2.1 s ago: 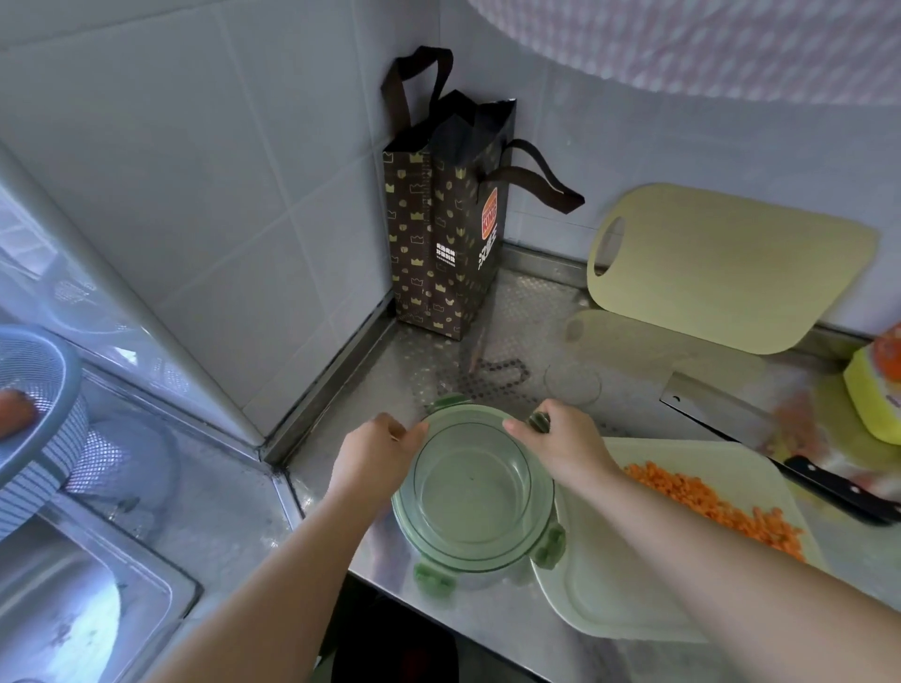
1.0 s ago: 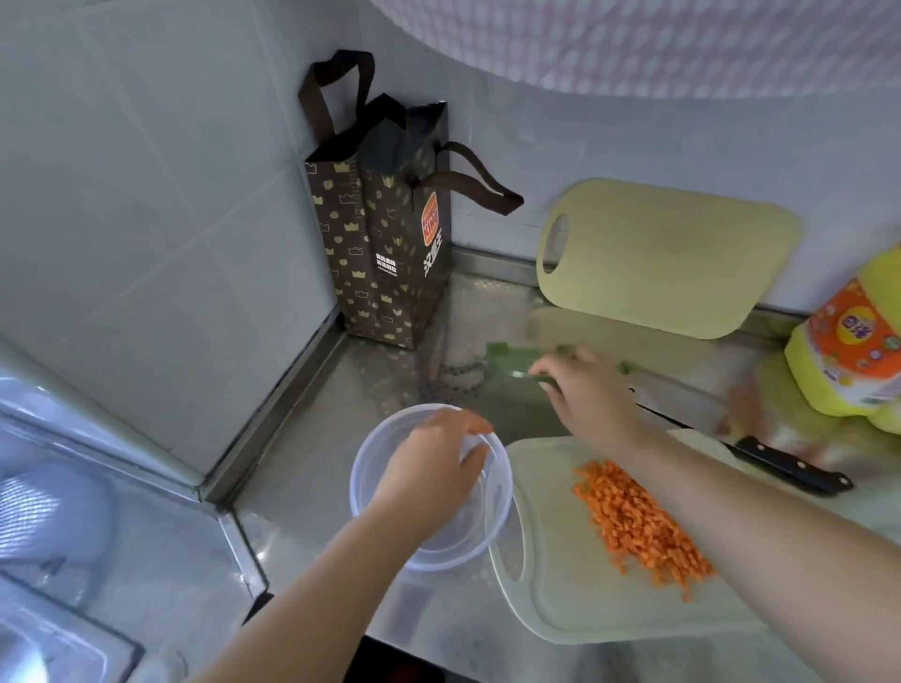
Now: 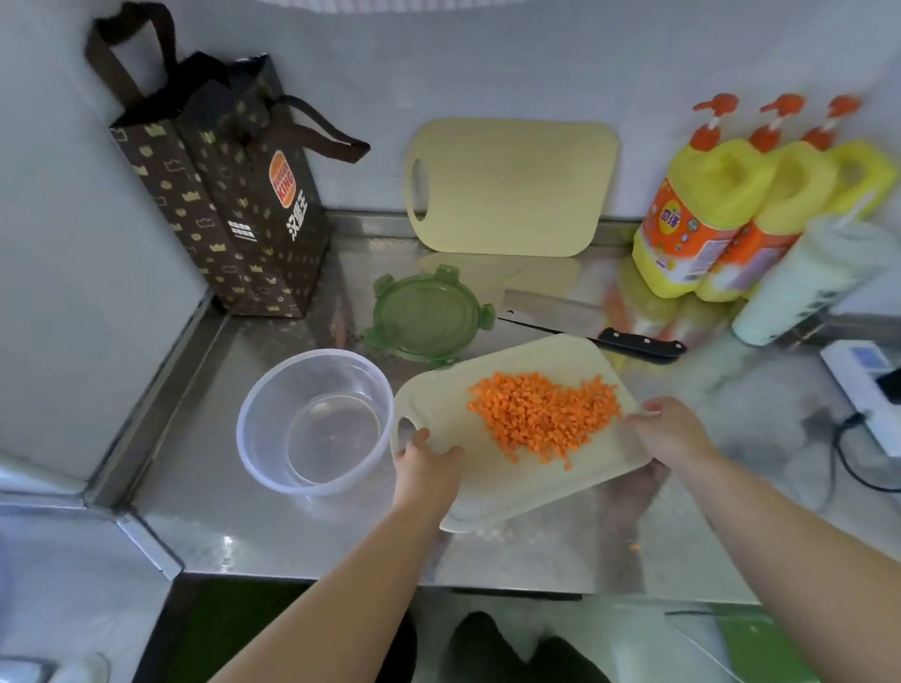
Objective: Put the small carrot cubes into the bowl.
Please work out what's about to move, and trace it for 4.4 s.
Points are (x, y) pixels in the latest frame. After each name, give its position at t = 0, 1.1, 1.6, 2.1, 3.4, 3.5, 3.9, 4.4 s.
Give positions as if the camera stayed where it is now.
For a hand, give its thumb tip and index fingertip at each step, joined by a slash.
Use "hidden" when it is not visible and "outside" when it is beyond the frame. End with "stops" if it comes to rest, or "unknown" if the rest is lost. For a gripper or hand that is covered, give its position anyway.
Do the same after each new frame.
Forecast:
clear plastic bowl: (315, 423) (315, 423) (339, 437) (458, 442) (448, 440) stops
pale cream cutting board with grooved rim: (521, 430) (568, 368) (462, 332) (456, 321) (396, 317) (394, 316) (398, 318) (383, 311)
pile of diced carrot cubes: (542, 414) (614, 357) (494, 322) (489, 311) (419, 321) (414, 317) (400, 306) (402, 309)
left hand: (452, 454)/(436, 429) (456, 383)/(457, 364) (275, 454)/(257, 411) (421, 398)/(414, 381) (355, 349)/(363, 341) (355, 348)/(361, 342) (356, 347)/(367, 341) (344, 348)/(352, 342)
right hand: (623, 415)/(643, 407) (725, 370)/(702, 374) (630, 336)/(618, 338) (606, 356)/(590, 350) (487, 350)/(474, 313) (480, 370)/(469, 329) (432, 336)/(409, 295) (451, 451)/(435, 394)

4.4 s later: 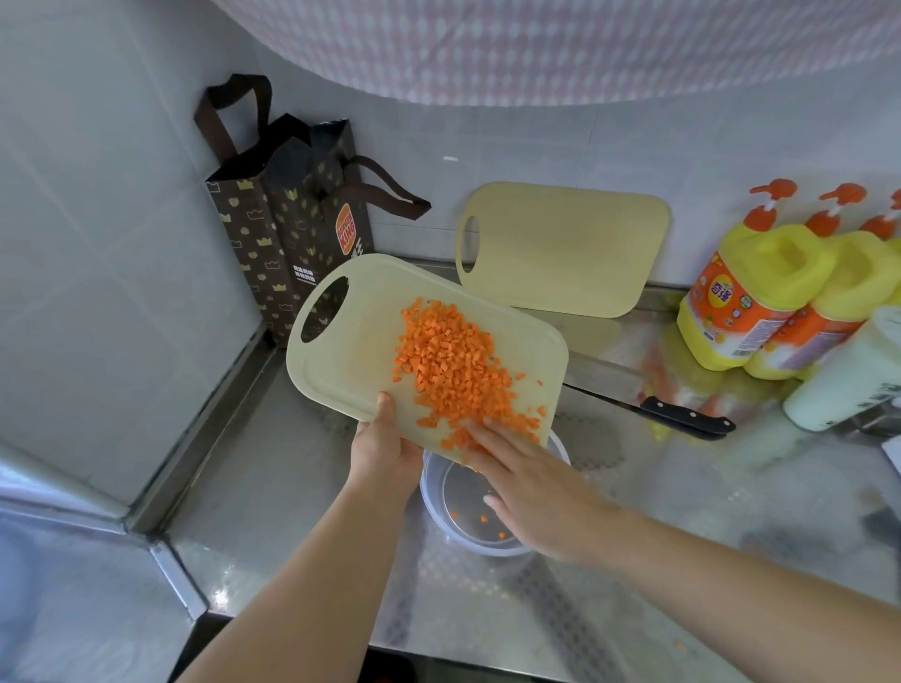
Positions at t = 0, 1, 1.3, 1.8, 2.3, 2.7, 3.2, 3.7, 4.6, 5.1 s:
pale cream cutting board with grooved rim: (429, 360) (433, 358) (433, 364) (439, 354) (433, 359) (441, 357) (439, 357) (450, 356) stops
pile of diced carrot cubes: (455, 366) (453, 360) (456, 366) (458, 356) (448, 360) (449, 350) (453, 351) (493, 513) stops
left hand: (388, 394)/(395, 387) (392, 396)/(397, 386) (391, 401)/(398, 390) (398, 391)/(403, 381) (394, 397)/(399, 391) (399, 394)/(409, 383) (398, 397)/(410, 385) (407, 391)/(416, 374) stops
right hand: (488, 513)/(475, 452) (496, 460)/(475, 434) (521, 432)/(516, 394) (509, 385)/(491, 352) (491, 493)/(479, 443) (465, 399)/(451, 372) (472, 463)/(455, 424) (436, 367)/(421, 329) (466, 357)/(452, 322) (520, 480)/(505, 442)

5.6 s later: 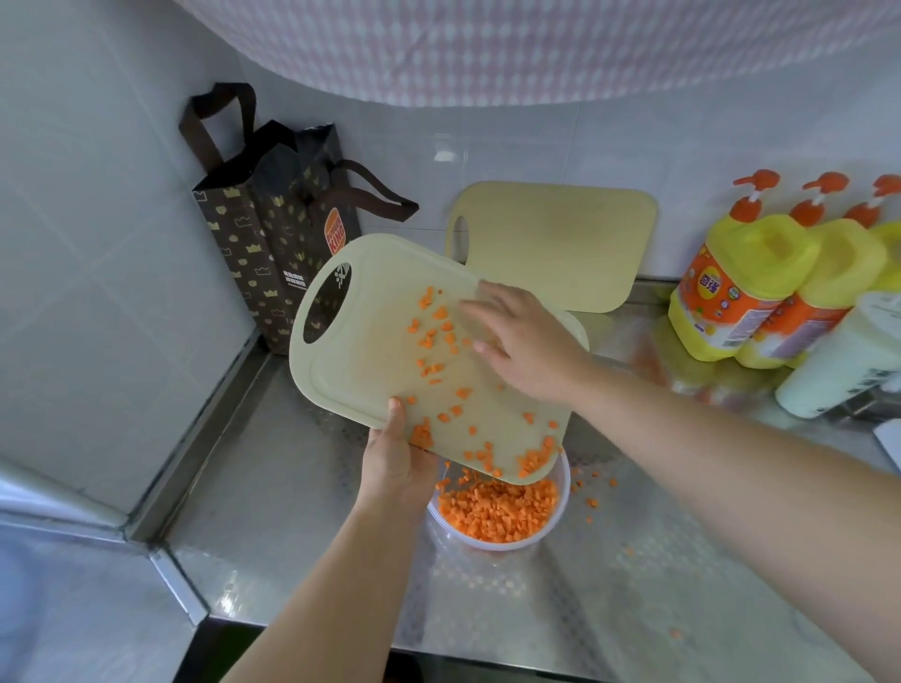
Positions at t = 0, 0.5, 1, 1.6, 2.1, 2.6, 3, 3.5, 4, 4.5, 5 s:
pale cream cutting board with grooved rim: (439, 358) (422, 349) (441, 353) (446, 351) (438, 341) (432, 347) (437, 348) (439, 344) (454, 334) (659, 397) (777, 538)
left hand: (402, 396)/(412, 381) (386, 395)/(395, 385) (404, 394)/(409, 379) (410, 390)/(411, 375) (403, 387)/(407, 371) (400, 392)/(402, 380) (403, 394)/(414, 382) (404, 395)/(421, 393) (409, 383)/(415, 367) (607, 387)/(609, 386) (708, 491)/(709, 487)
right hand: (477, 337)/(462, 300) (490, 500)/(477, 468) (412, 346)/(404, 304) (459, 384)/(446, 357) (505, 508)/(489, 487) (508, 519)/(496, 485) (496, 488)/(480, 465) (500, 526)/(470, 494) (540, 447)/(528, 441) (774, 487)/(815, 481) (777, 582)/(785, 536)

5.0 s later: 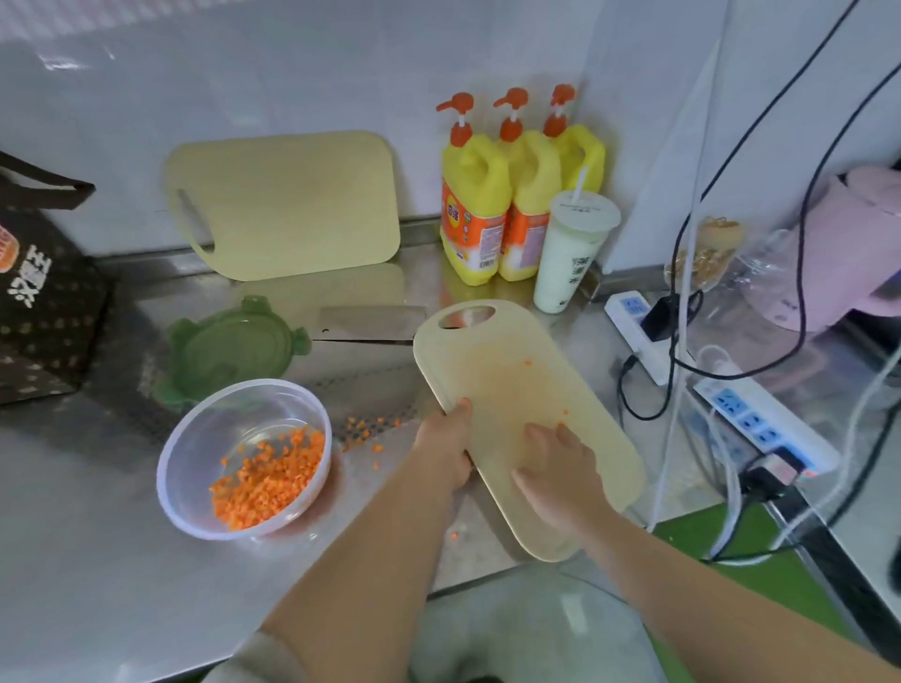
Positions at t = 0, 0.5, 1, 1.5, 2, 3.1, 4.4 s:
round green clip lid: (231, 352) (231, 352) (231, 352) (231, 352) (231, 352) (225, 381) (215, 461)
clear plastic bowl: (245, 459) (245, 459) (239, 463) (186, 462) (169, 486) (178, 470) (170, 485)
pale cream cutting board with grooved rim: (528, 423) (535, 412) (486, 369) stops
pile of diced carrot cubes: (268, 482) (268, 482) (259, 484) (203, 481) (170, 509) (110, 500) (110, 500)
left hand: (468, 403)/(473, 399) (461, 414)/(480, 405) (164, 454)/(170, 429) (109, 504)/(136, 489) (84, 522)/(104, 500) (81, 465)/(133, 481) (125, 466)/(104, 427)
right hand: (519, 460)/(528, 419) (502, 454)/(509, 423) (319, 419)/(329, 419) (262, 418)/(239, 415) (234, 400)/(229, 383) (271, 344)/(262, 336) (251, 424)/(251, 396)

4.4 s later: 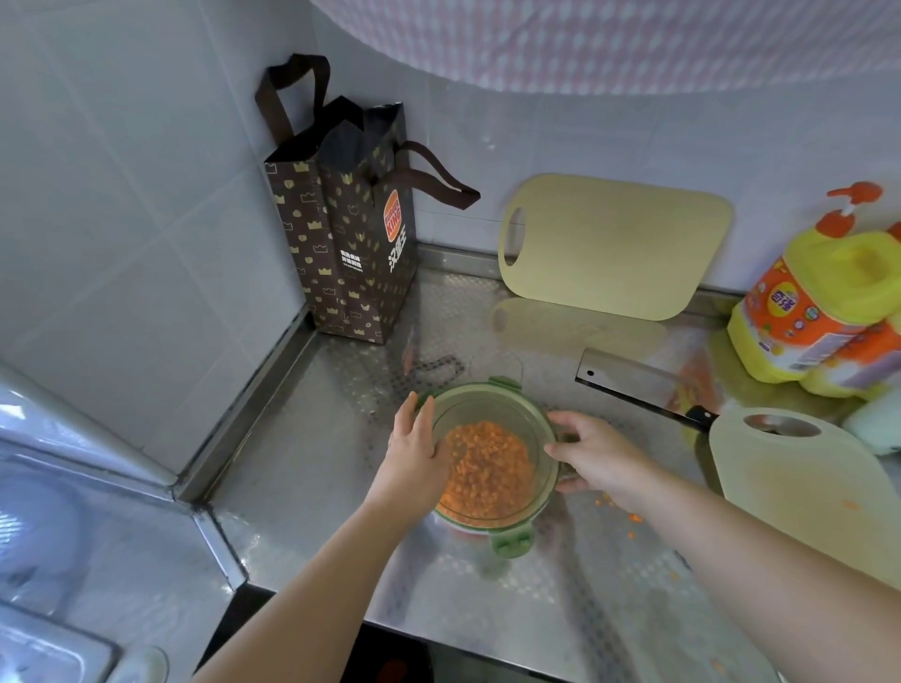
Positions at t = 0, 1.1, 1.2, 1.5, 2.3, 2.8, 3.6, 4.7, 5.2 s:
round green clip lid: (486, 456) (486, 460) (488, 460) (484, 459) (483, 459) (480, 393) (496, 373) stops
clear plastic bowl: (486, 470) (486, 470) (486, 470) (486, 470) (482, 472) (480, 406) (504, 388) stops
pale cream cutting board with grooved rim: (814, 500) (814, 500) (814, 500) (814, 500) (814, 500) (814, 500) (814, 500) (700, 411) (638, 380)
pile of diced carrot cubes: (484, 472) (484, 472) (484, 472) (484, 472) (484, 472) (477, 409) (477, 391) stops
left hand: (443, 434)/(428, 392) (480, 457)/(439, 390) (470, 449)/(446, 389) (414, 511)/(464, 443) (392, 523)/(436, 472) (417, 443)/(453, 396) (675, 531)/(690, 527) (593, 378)/(606, 392) (542, 377)/(561, 384)
right hand: (543, 443)/(538, 413) (494, 411)/(499, 374) (516, 413)/(499, 368) (567, 447)/(487, 433) (493, 541)/(490, 429) (490, 494)/(499, 410) (824, 561)/(830, 543) (803, 313)/(777, 321) (662, 444)/(646, 457)

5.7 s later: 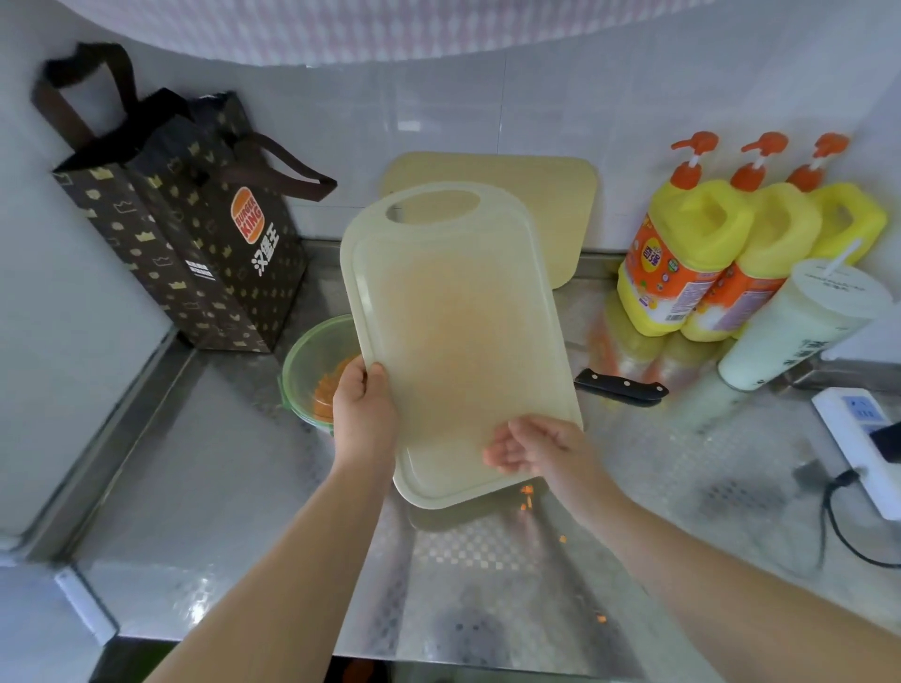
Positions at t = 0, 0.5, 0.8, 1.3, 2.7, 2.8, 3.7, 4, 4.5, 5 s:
pale cream cutting board with grooved rim: (459, 344) (424, 313) (389, 273) (409, 281) (564, 392) (566, 404) (569, 415) stops
black-handled cleaver: (591, 379) (591, 379) (591, 379) (591, 379) (638, 366) (611, 387) (603, 425) stops
left hand: (373, 368)/(397, 367) (344, 354)/(370, 349) (329, 331)/(344, 314) (348, 337)/(363, 320) (564, 442)/(560, 421) (576, 452)/(567, 432) (559, 528)/(559, 503) (546, 606)/(560, 592) (455, 533)/(467, 506) (423, 575)/(449, 561)
right hand: (510, 423)/(492, 438) (524, 433)/(511, 445) (552, 412)/(541, 398) (482, 493)/(463, 505) (666, 393)/(654, 366) (653, 417)/(636, 388) (703, 581)/(685, 552) (567, 569)/(551, 547) (543, 495)/(517, 498) (518, 487)/(487, 495)

